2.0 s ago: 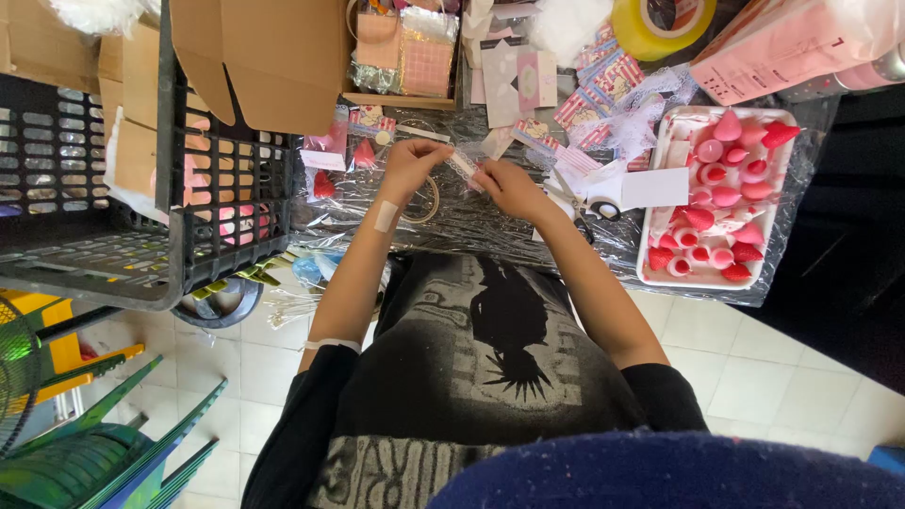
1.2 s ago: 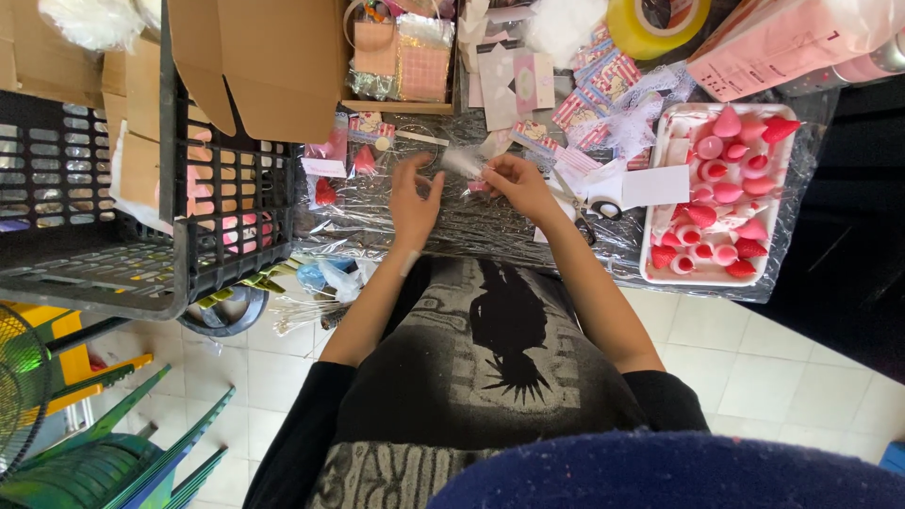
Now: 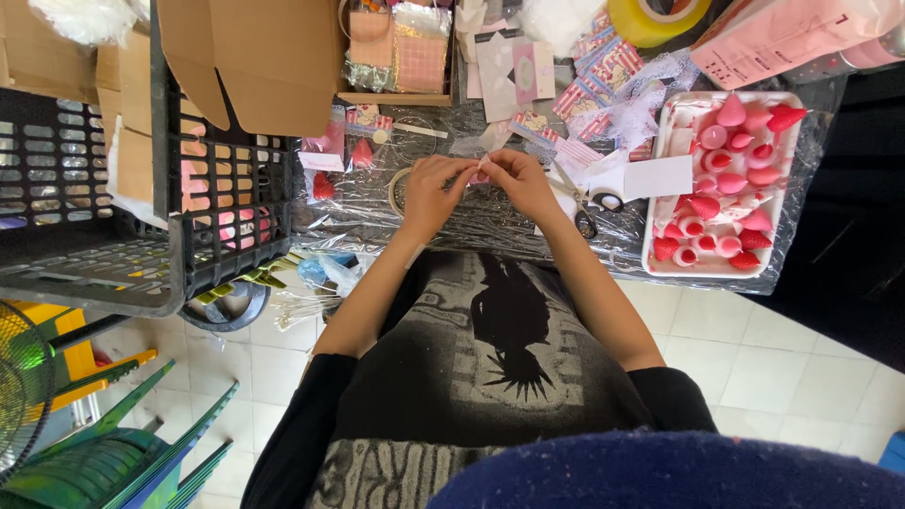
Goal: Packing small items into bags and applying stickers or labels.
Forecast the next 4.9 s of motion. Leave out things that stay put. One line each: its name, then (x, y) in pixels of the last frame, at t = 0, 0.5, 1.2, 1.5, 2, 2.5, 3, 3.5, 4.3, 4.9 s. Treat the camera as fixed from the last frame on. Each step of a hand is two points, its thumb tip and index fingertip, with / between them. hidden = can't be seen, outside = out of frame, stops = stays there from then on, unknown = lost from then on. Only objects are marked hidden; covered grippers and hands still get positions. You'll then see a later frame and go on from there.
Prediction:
white lace strip: (481, 165) (475, 160) (477, 164) (475, 167) (473, 168) (469, 167) (469, 166) (470, 165) (471, 168) (452, 159)
white tape backing strip: hidden hidden hidden hidden hidden hidden hidden hidden (472, 171) (520, 162)
left hand: (473, 172)/(474, 164) (470, 168)/(467, 164) (475, 180)/(475, 172) (473, 180)/(471, 174) (471, 180)/(468, 176) (469, 176)/(462, 176) (467, 177)/(463, 174) (470, 172)/(467, 169) (468, 178)/(464, 173) (428, 164)/(432, 161)
right hand: (486, 165)/(480, 165) (480, 167)/(479, 160) (483, 173)/(488, 166) (478, 179)/(480, 172) (480, 176)/(481, 172) (474, 176)/(478, 171) (474, 176)/(477, 171) (476, 176)/(480, 170) (477, 174)/(476, 173) (552, 161)/(555, 161)

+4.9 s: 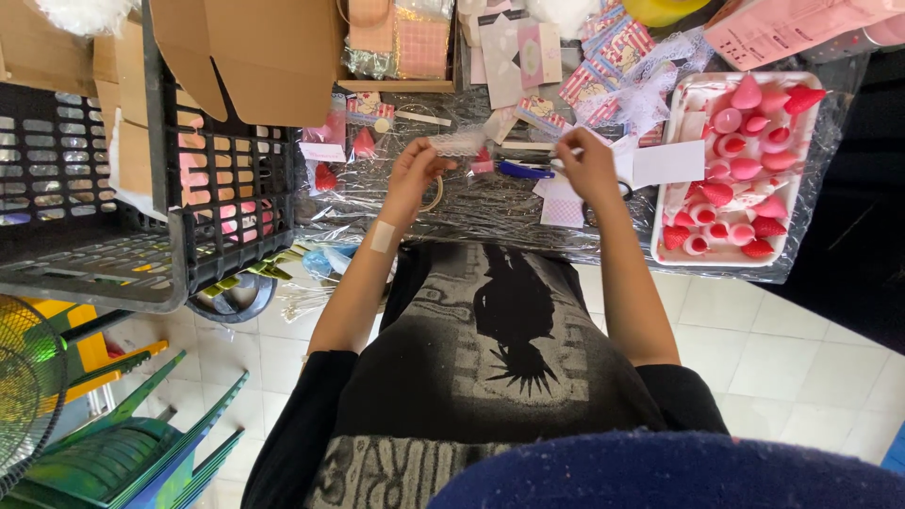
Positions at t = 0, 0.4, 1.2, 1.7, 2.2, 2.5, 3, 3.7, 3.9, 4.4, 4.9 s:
white lace strip: (455, 144) (424, 144) (493, 164) (480, 150) (478, 141) stops
left hand: (431, 149)/(435, 146) (414, 151)/(418, 150) (480, 167)/(483, 154) (463, 154)/(453, 123) (457, 149)/(450, 145) (457, 145)/(443, 131) (454, 141)/(441, 128) (453, 141)/(440, 129) (452, 139)/(449, 132) (452, 135)/(448, 133) (465, 141)/(462, 136)
right hand: (559, 144)/(562, 144) (584, 149)/(587, 136) (510, 162)/(509, 157) (503, 149)/(502, 143) (504, 144)/(506, 143) (500, 141)/(505, 136) (497, 139)/(509, 130) stops

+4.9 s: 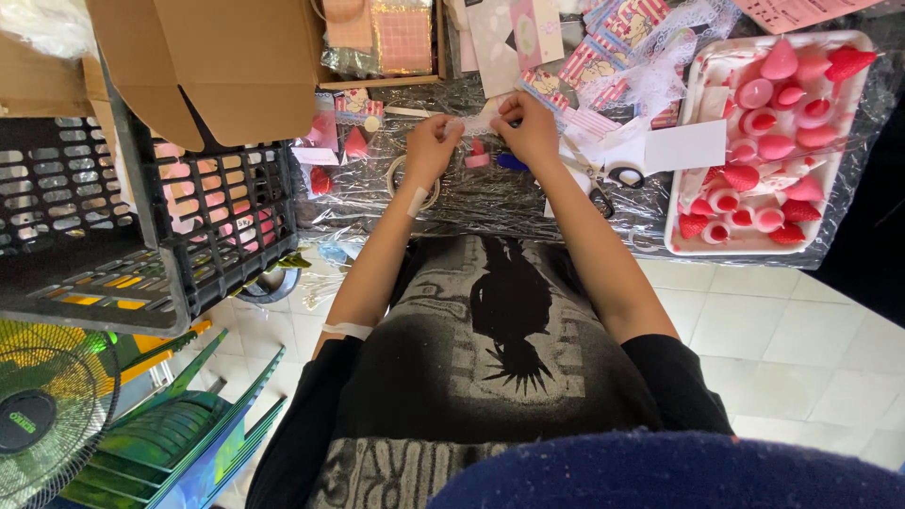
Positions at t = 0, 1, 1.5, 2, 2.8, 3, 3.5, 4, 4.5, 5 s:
left hand: (461, 127)/(458, 122) (471, 130)/(471, 118) (466, 129)/(468, 117) (462, 125)/(466, 119) (473, 141)/(470, 121) (472, 141)/(469, 124) (473, 142)/(468, 124) (473, 142)/(469, 126) (456, 132)/(465, 134) (457, 129)/(468, 130)
right hand: (493, 123)/(506, 111) (493, 119)/(504, 108) (502, 110)/(501, 104) (479, 141)/(497, 115) (486, 126)/(493, 124) (486, 123)/(491, 120) stops

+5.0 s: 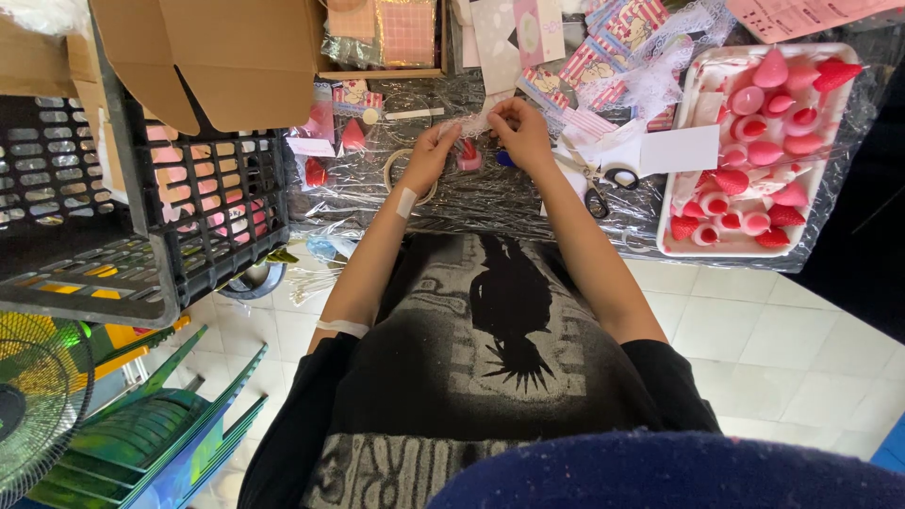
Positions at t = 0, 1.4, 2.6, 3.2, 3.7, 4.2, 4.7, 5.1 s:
white lace strip: (465, 126) (465, 126) (475, 129) (461, 125) (459, 125) (501, 157) (495, 121) (483, 137)
striped cartoon header card: (546, 88) (546, 88) (546, 88) (546, 88) (531, 100) (524, 122) (530, 116) (531, 128)
pink card with oval motif: (539, 30) (539, 30) (537, 32) (590, 47) (618, 15) stops
left hand: (458, 128)/(468, 129) (445, 121)/(456, 122) (447, 125)/(456, 126) (434, 124)/(442, 122) (433, 130)/(440, 125) (497, 189)/(492, 167) (487, 128)/(473, 90) (465, 133)/(464, 128)
right hand: (489, 116)/(494, 115) (478, 131)/(484, 114) (545, 53)/(554, 27) (587, 72)/(607, 44) (538, 109)/(552, 77) (533, 126)/(542, 113) (537, 119)/(546, 105) (548, 116)/(542, 111)

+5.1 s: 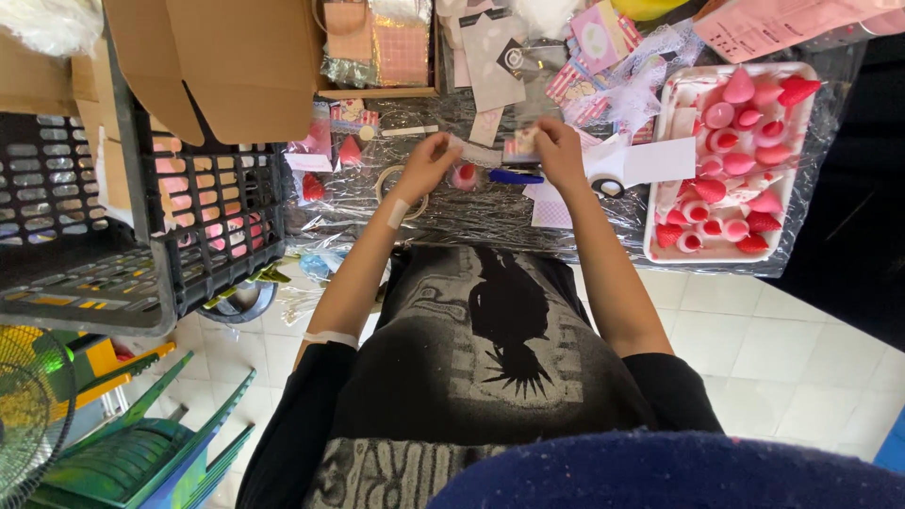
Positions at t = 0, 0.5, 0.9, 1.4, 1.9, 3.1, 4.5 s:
striped cartoon header card: (522, 146) (498, 181) (498, 181) (498, 181) (498, 181) (467, 139) (474, 139)
right hand: (538, 135)/(532, 130) (491, 154)/(496, 155) (485, 160)/(493, 141) (488, 156)/(488, 148) (485, 163)/(487, 149) (490, 107)/(491, 115) (477, 149)/(470, 132)

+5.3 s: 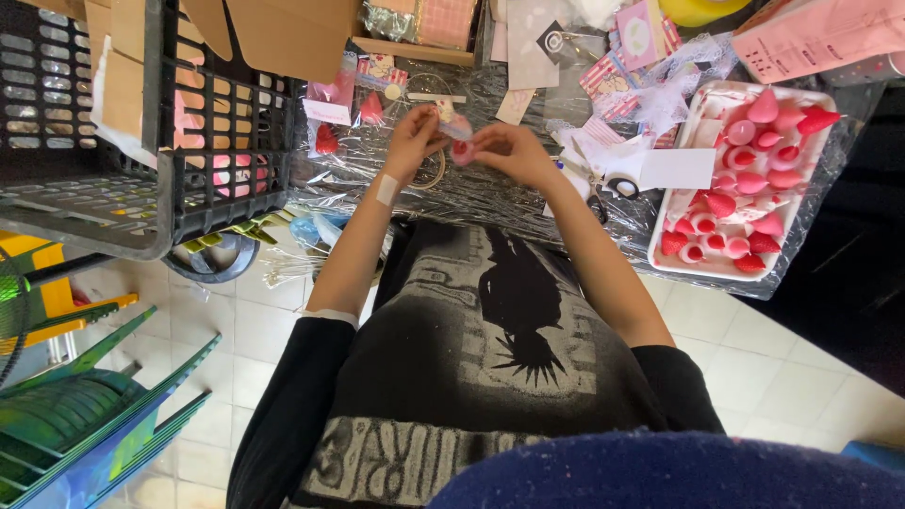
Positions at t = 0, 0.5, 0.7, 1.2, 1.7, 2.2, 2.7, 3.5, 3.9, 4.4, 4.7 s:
white lace strip: (454, 130) (446, 136) (427, 137) (457, 129) (479, 132) (480, 132) (479, 127) (478, 143) stops
small clear bag with pink item: (461, 150) (453, 154) (442, 152) (450, 148) (463, 148) (465, 148) (463, 148) (459, 156) stops
striped cartoon header card: (450, 117) (440, 125) (429, 122) (459, 116) (482, 118) (485, 115) (521, 107) (488, 124) (499, 114) (491, 124) (491, 124)
left hand: (435, 117)/(440, 111) (432, 117)/(437, 110) (429, 114)/(440, 100) (443, 110)/(449, 101) (453, 124)/(454, 117) (459, 121)/(459, 110) (458, 125)/(452, 98) (463, 138)/(467, 124) (469, 140)/(465, 133) (463, 135)/(467, 125) (461, 141)/(461, 132)
right hand: (477, 158)/(474, 142) (460, 163)/(464, 146) (452, 167)/(451, 151) (468, 141)/(474, 124) (492, 129)/(497, 119) (492, 129)/(493, 120) (526, 117)/(531, 95) (490, 138)/(493, 135) (491, 137)/(500, 124) (485, 146)/(494, 138) (485, 147)/(494, 139)

